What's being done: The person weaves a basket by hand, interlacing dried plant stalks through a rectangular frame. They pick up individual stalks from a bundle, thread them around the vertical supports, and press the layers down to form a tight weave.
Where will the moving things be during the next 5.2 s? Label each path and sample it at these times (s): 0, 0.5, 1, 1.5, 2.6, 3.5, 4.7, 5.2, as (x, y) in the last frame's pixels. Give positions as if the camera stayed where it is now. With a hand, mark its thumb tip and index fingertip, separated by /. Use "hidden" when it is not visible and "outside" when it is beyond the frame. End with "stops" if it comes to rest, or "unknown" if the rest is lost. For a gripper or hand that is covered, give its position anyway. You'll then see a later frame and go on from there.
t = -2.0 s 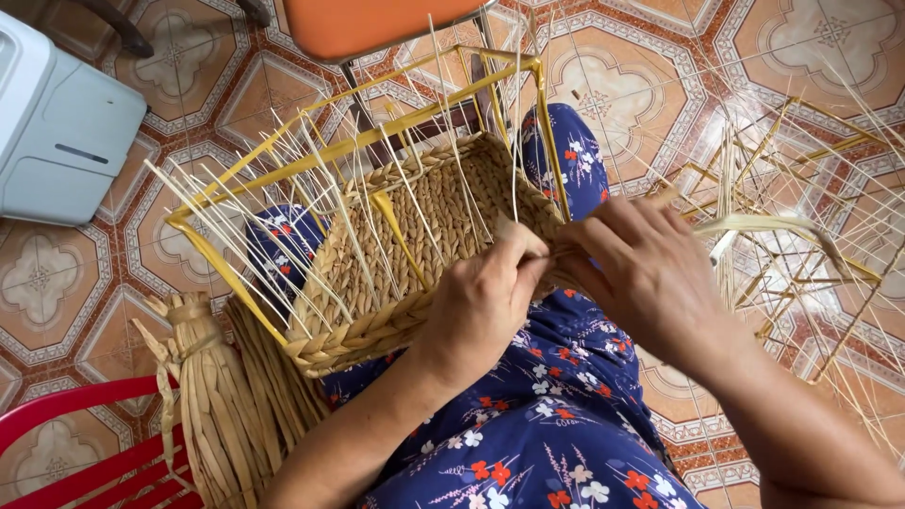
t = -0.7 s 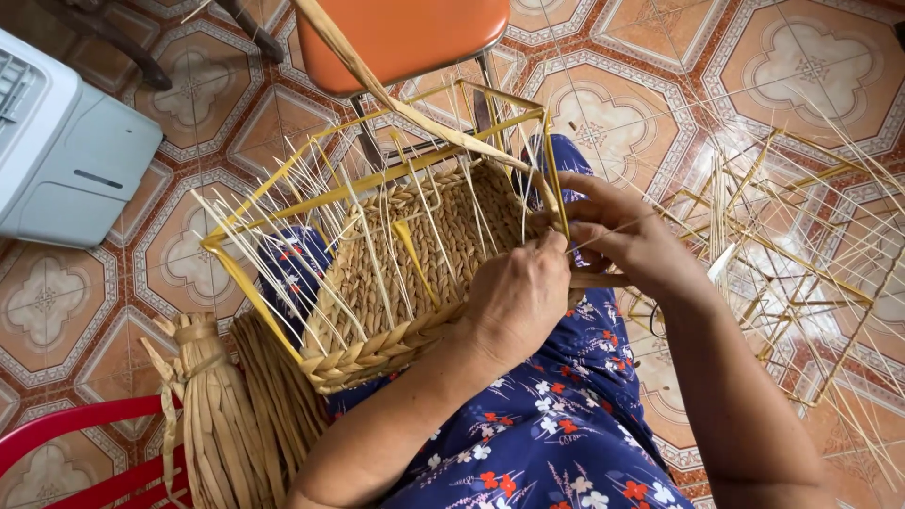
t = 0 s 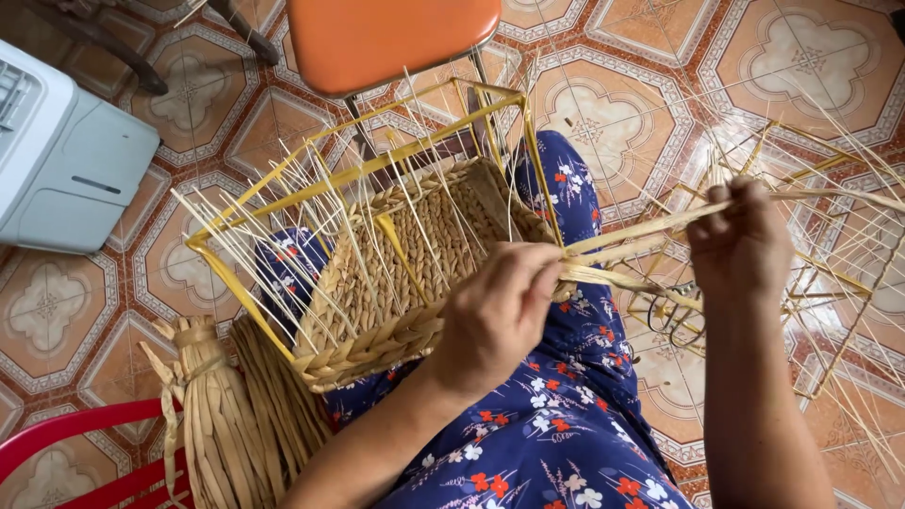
long dried plant stalk: (693, 216) (550, 114) (346, 313) (541, 384) (446, 350) (316, 354) (324, 423) (398, 421)
long dried plant stalk: (629, 283) (601, 259) hidden hidden (487, 225) (445, 424) (411, 459) hidden
left hand: (552, 263)/(542, 252) (568, 239)/(556, 243) (544, 244)/(550, 239) (540, 227)/(528, 221) (463, 365)/(480, 354) (510, 298)/(516, 287) (528, 301)/(500, 269) (491, 272)/(516, 230)
right hand: (759, 184)/(737, 187) (597, 276)/(607, 208) (556, 242)/(559, 232) (570, 251)/(561, 219) (548, 281)/(527, 243) (538, 252)/(532, 238) (571, 250)/(564, 241) (534, 270)/(526, 245)

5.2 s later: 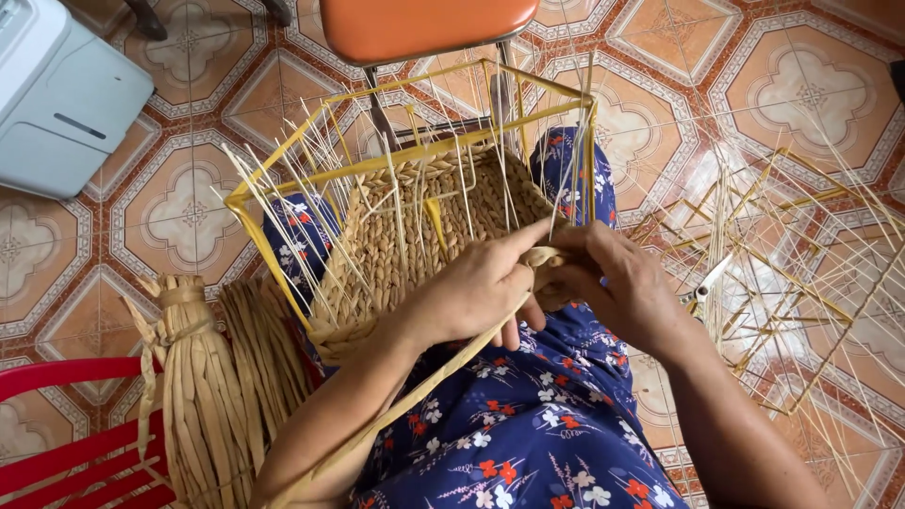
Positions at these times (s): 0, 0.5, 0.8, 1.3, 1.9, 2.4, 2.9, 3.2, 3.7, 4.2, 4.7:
long dried plant stalk: (410, 399) (452, 378) (357, 332) (500, 277) (395, 364) (395, 366) (484, 252) (485, 220) (449, 334) (313, 276) (336, 411)
long dried plant stalk: hidden hidden hidden (486, 348) hidden hidden hidden hidden (495, 297) (482, 316) (444, 276)
left hand: (522, 262)/(547, 225) (559, 273)/(557, 266) (556, 323)/(529, 210) (481, 287)/(464, 272) (547, 279)/(541, 259) (501, 282)/(503, 259) (546, 316)/(525, 291) (521, 213)/(523, 182) (505, 323)/(468, 226) (469, 292)/(450, 255) (482, 335)/(479, 291)
right hand: (563, 265)/(560, 240) (577, 257)/(565, 245) (545, 259)/(542, 251) (556, 256)/(559, 249) (589, 237)/(592, 219) (587, 234)/(585, 226) (537, 261)/(536, 245) (548, 255)/(548, 241) (526, 254)/(529, 257) (530, 266)/(528, 249) (560, 239)/(563, 222)

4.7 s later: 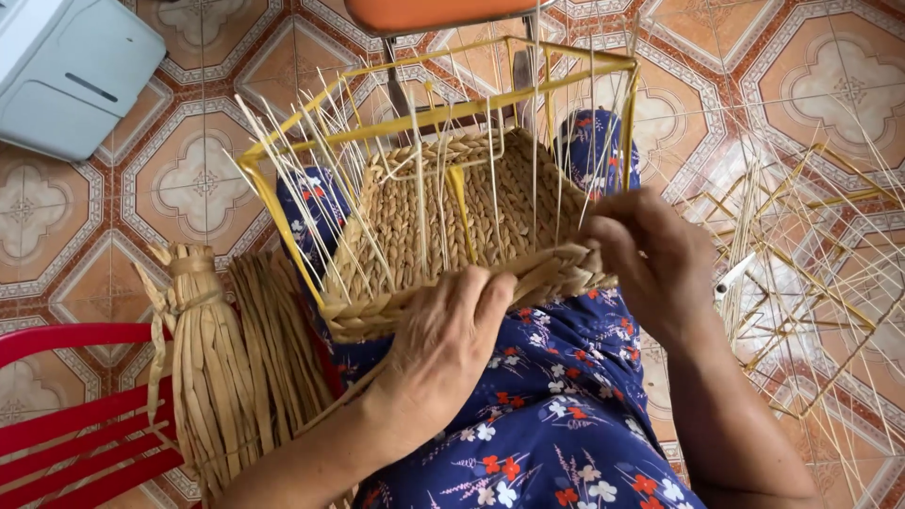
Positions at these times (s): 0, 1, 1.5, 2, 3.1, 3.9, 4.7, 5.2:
long dried plant stalk: (346, 396) (420, 331) (538, 346) (450, 344) (513, 170) (304, 310) (321, 370) (432, 335)
long dried plant stalk: (462, 264) (390, 182) (302, 282) (225, 360) hidden hidden (617, 119) (548, 176)
left hand: (498, 326)/(498, 282) (495, 280)/(495, 251) (542, 290)/(565, 260) (383, 334)/(392, 312) (529, 292)/(523, 280) (422, 323)/(432, 297) (459, 244)/(461, 239) (429, 293)/(414, 281)
right hand: (586, 232)/(589, 214) (554, 247)/(550, 232) (549, 242)/(546, 229) (531, 248)/(534, 247) (530, 246)/(527, 238) (511, 287)/(503, 257) (498, 258)/(506, 251) (498, 263)/(497, 238)

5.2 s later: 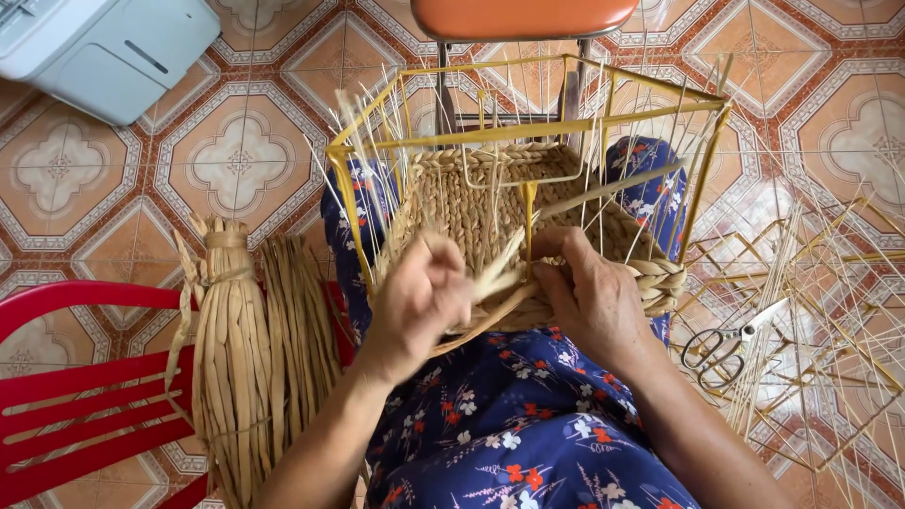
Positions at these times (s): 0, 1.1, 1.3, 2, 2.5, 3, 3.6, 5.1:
rectangular woven basket with yellow frame: (520, 201) (513, 202) (522, 201) (504, 204) (484, 229) (486, 221) (490, 218) (534, 202)
long dried plant stalk: (474, 328) (379, 271) (435, 194) (331, 271) (363, 308) (363, 308) (363, 308) (355, 286)
long dried plant stalk: (608, 188) (184, 343) (296, 332) (362, 380) (412, 417) stops
flat dried plant stalk: hidden hidden hidden hidden hidden hidden (213, 298) (316, 336)
left hand: (475, 287)/(461, 273) (373, 349)/(413, 334) (491, 297)/(492, 294) (457, 310)/(414, 258) (270, 302)/(268, 289) (283, 351)/(269, 346) (214, 355)/(228, 332) (510, 299)/(506, 275)
right hand: (542, 268)/(544, 242) (507, 294)/(502, 268) (522, 287)/(517, 257) (503, 284)/(495, 275) (606, 277)/(611, 265) (604, 289)/(601, 298) (557, 307)/(547, 297) (544, 327)/(555, 317)

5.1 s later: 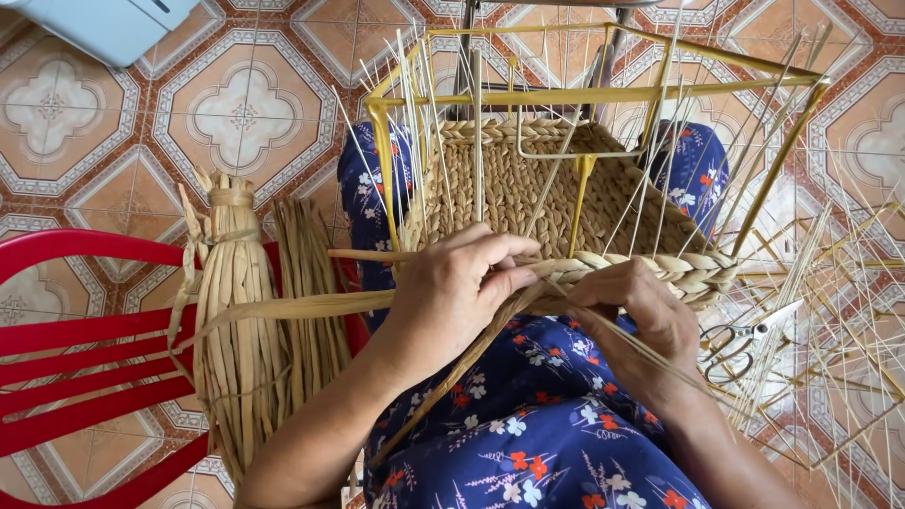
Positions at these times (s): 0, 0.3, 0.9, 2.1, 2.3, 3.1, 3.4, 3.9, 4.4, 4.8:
flat dried plant stalk: (332, 304) (307, 294) (258, 330) (438, 338) (469, 311) (341, 119) (444, 103) (489, 108) (293, 351) (273, 318)
left hand: (535, 280)/(532, 256) (534, 275)/(516, 275) (452, 295)/(456, 285) (424, 281)/(417, 260) (466, 327)/(447, 263) (455, 240)/(474, 195) (463, 246)/(452, 227) (464, 229)/(462, 230) (426, 296)/(403, 291) (442, 307)/(416, 289)
right hand: (567, 311)/(580, 301) (556, 304)/(552, 303) (526, 300)/(528, 252) (506, 273)/(503, 251) (505, 259)/(511, 245) (500, 258)/(502, 239) (507, 251)/(508, 230) (517, 244)/(514, 245) (487, 259)/(486, 249) (499, 263)/(499, 252)

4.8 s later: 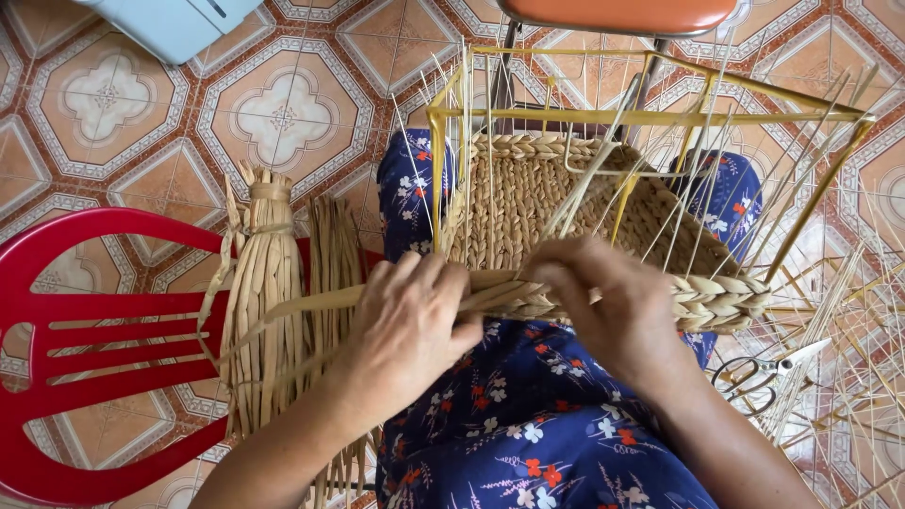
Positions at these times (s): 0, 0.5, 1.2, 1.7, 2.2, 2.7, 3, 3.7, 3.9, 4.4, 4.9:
rectangular woven basket with yellow frame: (608, 198) (607, 194) (604, 193) (610, 197) (598, 199) (611, 201) (607, 201) (606, 201) (605, 202) (606, 206) (573, 211)
flat dried plant stalk: (311, 304) (277, 318) (450, 306) (245, 372) (276, 156) (231, 316) (271, 369) (210, 405) (200, 383) (423, 311) (400, 361)
left hand: (473, 309)/(449, 289) (473, 277)/(465, 269) (430, 285)/(418, 268) (449, 301)/(458, 269) (437, 265)/(441, 256) (479, 317)/(478, 277) (415, 296)/(393, 291) (406, 294)/(382, 272) (431, 290)/(422, 272) (435, 249)/(449, 225) (366, 273)/(373, 261)
right hand: (539, 269)/(540, 259) (509, 264)/(511, 244) (496, 263)/(497, 253) (508, 272)/(509, 252) (470, 267)/(477, 255) (471, 264)/(474, 257) (469, 266)/(474, 258) (446, 281)/(453, 259) (462, 261)/(474, 241) (454, 256)/(464, 257) (535, 278)/(519, 258)

